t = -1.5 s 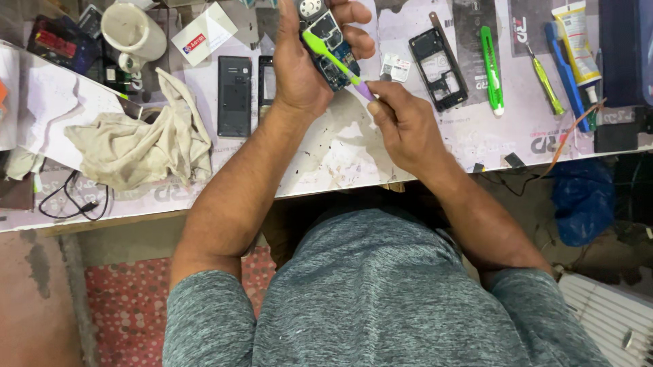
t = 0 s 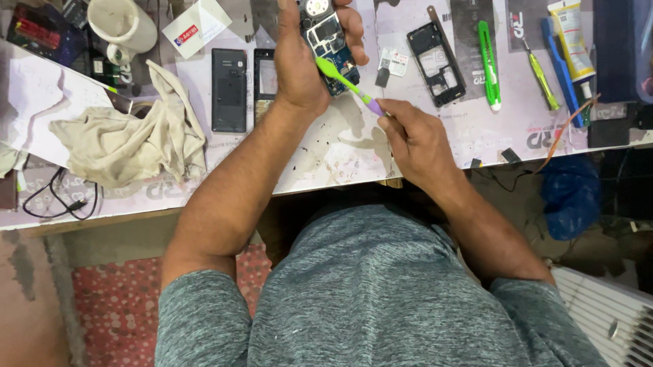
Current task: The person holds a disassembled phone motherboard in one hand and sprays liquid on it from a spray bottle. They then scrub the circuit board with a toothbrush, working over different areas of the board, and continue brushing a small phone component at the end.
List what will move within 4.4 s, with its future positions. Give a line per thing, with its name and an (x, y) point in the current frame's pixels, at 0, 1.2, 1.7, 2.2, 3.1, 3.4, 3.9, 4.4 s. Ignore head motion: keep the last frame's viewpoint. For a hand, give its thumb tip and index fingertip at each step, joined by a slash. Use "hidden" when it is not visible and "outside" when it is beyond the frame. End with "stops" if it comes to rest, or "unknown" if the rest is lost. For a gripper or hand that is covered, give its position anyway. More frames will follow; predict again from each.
green and purple toothbrush: (366, 99) (378, 61) (372, 71) (373, 71) (370, 77) (370, 79) (370, 88) (370, 95)
left hand: outside/(345, 4) outside/(347, 6) outside/(344, 10) outside/(343, 6) outside/(347, 7) outside/(347, 8) outside/(348, 11) outside/(347, 26)
right hand: (381, 118)/(380, 100) (391, 88)/(390, 68) (387, 97)/(387, 80) (386, 98)/(385, 84) (385, 101)/(384, 80) (385, 103)/(384, 83) (383, 111)/(380, 91) (385, 118)/(382, 99)

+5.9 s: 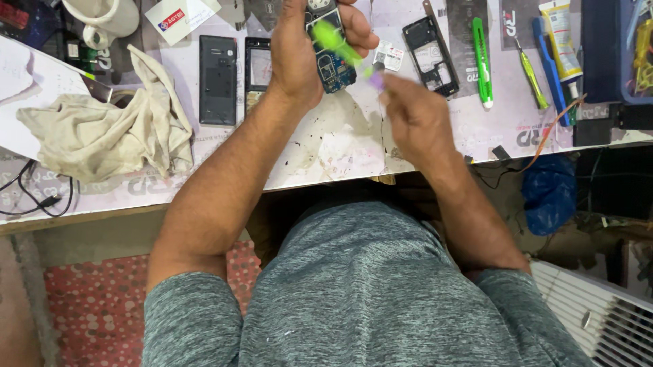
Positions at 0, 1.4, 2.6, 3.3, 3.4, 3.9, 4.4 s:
blue phone circuit board: (328, 41) (321, 36) (316, 36) (310, 34) (314, 35) (309, 32) (321, 41)
green and purple toothbrush: (368, 73) (356, 74) (353, 79) (358, 71) (358, 72) (352, 78) (355, 76)
left hand: outside/(348, 6) outside/(346, 16) outside/(335, 9) outside/(330, 4) outside/(335, 9) outside/(325, 1) outside/(340, 17)
right hand: (388, 93)/(385, 71) (389, 101)/(371, 74) (383, 104)/(369, 79) (382, 99)/(372, 76) (379, 99)/(370, 76) (376, 104)/(365, 81) (376, 104)/(366, 80)

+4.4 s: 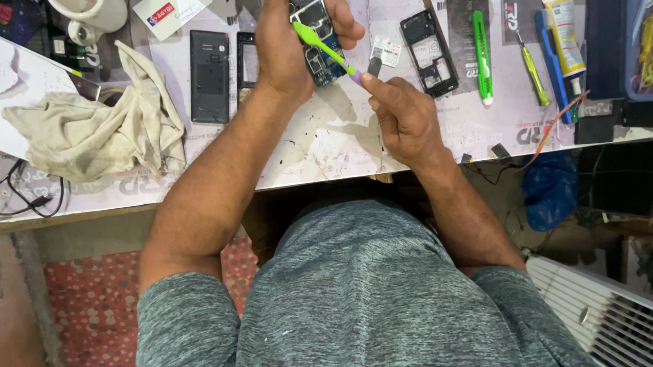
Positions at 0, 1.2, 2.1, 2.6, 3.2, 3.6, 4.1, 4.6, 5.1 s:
blue phone circuit board: (316, 34) (317, 33) (305, 28) (314, 33) (312, 32) (315, 33) (308, 26) (308, 25) (316, 30)
green and purple toothbrush: (352, 70) (358, 64) (357, 74) (372, 56) (371, 56) (373, 55) (366, 62) (372, 59) (367, 56)
left hand: outside/(336, 9) outside/(348, 21) outside/(330, 4) outside/(340, 14) outside/(337, 11) outside/(344, 9) outside outside outside
right hand: (374, 99)/(364, 74) (379, 94)/(369, 69) (378, 99)/(370, 79) (388, 84)/(385, 62) (387, 86)/(382, 64) (386, 85)/(387, 64) (384, 90)/(381, 68) (386, 88)/(386, 64) (383, 85)/(383, 62)

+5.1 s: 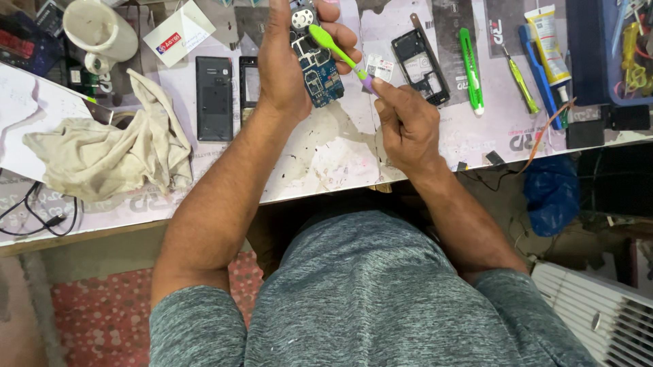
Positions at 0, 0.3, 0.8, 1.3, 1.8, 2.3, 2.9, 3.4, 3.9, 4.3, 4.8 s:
green and purple toothbrush: (362, 75) (364, 75) (367, 76) (354, 91) (357, 86) (363, 81) (357, 89) (359, 85) (363, 81) (361, 82) (352, 87)
left hand: outside/(328, 14) outside/(328, 16) outside/(328, 18) outside/(327, 28) outside/(322, 21) outside/(322, 19) (257, 4)/(319, 18) (261, 3)/(321, 17) (265, 5)/(322, 18) (263, 5)/(324, 21) (268, 6)/(342, 47)
right hand: (378, 101)/(377, 81) (380, 102)/(378, 81) (381, 105)/(377, 84) (376, 113)/(370, 92) (376, 111)/(369, 91) (379, 107)/(374, 87) (377, 110)/(373, 90) (375, 108)/(372, 90) (379, 105)/(378, 86) (376, 109)/(374, 88) (369, 112)/(367, 92)

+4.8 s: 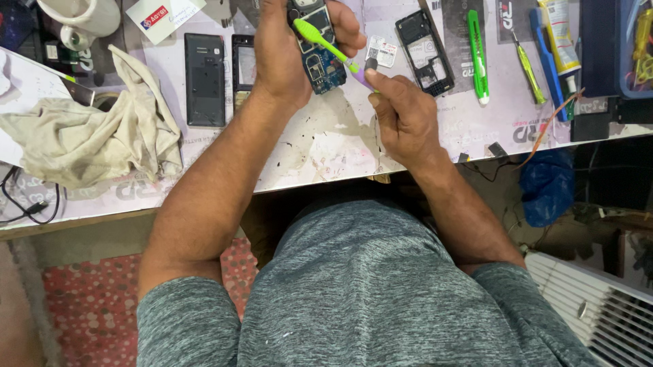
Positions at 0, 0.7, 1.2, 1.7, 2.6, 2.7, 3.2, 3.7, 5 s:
blue phone circuit board: (315, 41) (315, 39) (322, 43) (326, 45) (309, 37) (309, 37) (301, 33) (284, 26) (321, 45)
green and purple toothbrush: (354, 68) (354, 75) (355, 73) (355, 74) (351, 76) (351, 76) (348, 79) (348, 81) (352, 75)
left hand: outside/(344, 24) outside/(337, 10) outside/(345, 15) outside/(342, 12) outside/(330, 6) outside/(330, 5) outside outside outside/(341, 16)

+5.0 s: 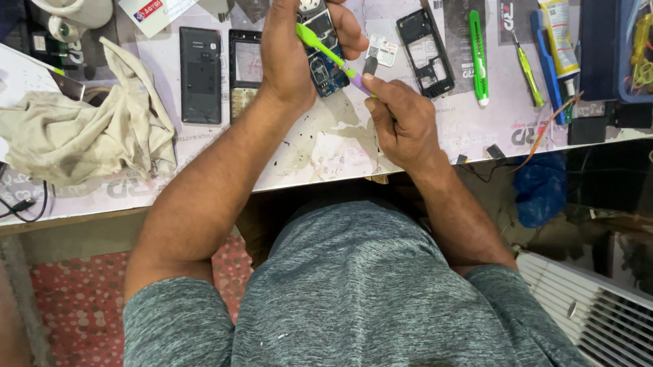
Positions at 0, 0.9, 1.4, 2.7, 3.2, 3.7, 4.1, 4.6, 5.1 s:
blue phone circuit board: (319, 43) (294, 29) (316, 43) hidden hidden (286, 26) (293, 29) (305, 37) (304, 37)
left hand: outside/(340, 13) outside outside/(339, 18) unknown

